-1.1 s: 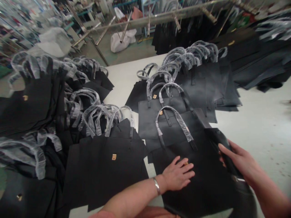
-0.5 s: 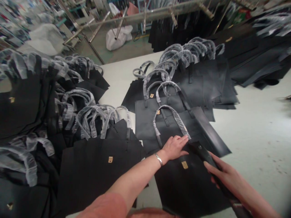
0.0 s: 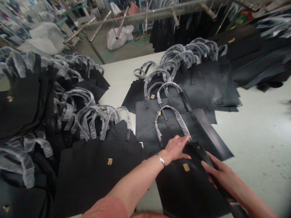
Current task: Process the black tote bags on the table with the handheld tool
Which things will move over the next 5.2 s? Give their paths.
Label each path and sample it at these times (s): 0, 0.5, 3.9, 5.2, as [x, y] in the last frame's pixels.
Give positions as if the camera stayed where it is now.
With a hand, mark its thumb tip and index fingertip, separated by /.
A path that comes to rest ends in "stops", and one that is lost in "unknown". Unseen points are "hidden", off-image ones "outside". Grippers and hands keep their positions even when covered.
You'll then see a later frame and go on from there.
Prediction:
black handheld tool: [210, 168] [224, 178] outside hidden
black tote bag panel with gold clasp and wrapped handle: [189, 176] [189, 176] [202, 171] [194, 172]
left hand: [192, 160]/[190, 137] [187, 160]/[187, 144] [190, 196]/[189, 173] [178, 204]/[183, 173]
right hand: [200, 158]/[201, 152] [218, 177]/[220, 168] outside unknown

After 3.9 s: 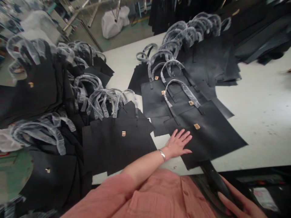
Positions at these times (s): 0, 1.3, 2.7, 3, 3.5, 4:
black handheld tool: [217, 183] hidden hidden [263, 184] [244, 178] [242, 171]
black tote bag panel with gold clasp and wrapped handle: [203, 133] [196, 135] [186, 133] stops
left hand: [192, 152]/[192, 137] [182, 158]/[186, 137] [231, 154]/[222, 150] [229, 153]/[223, 151] [222, 159]/[222, 143] [223, 160]/[225, 139]

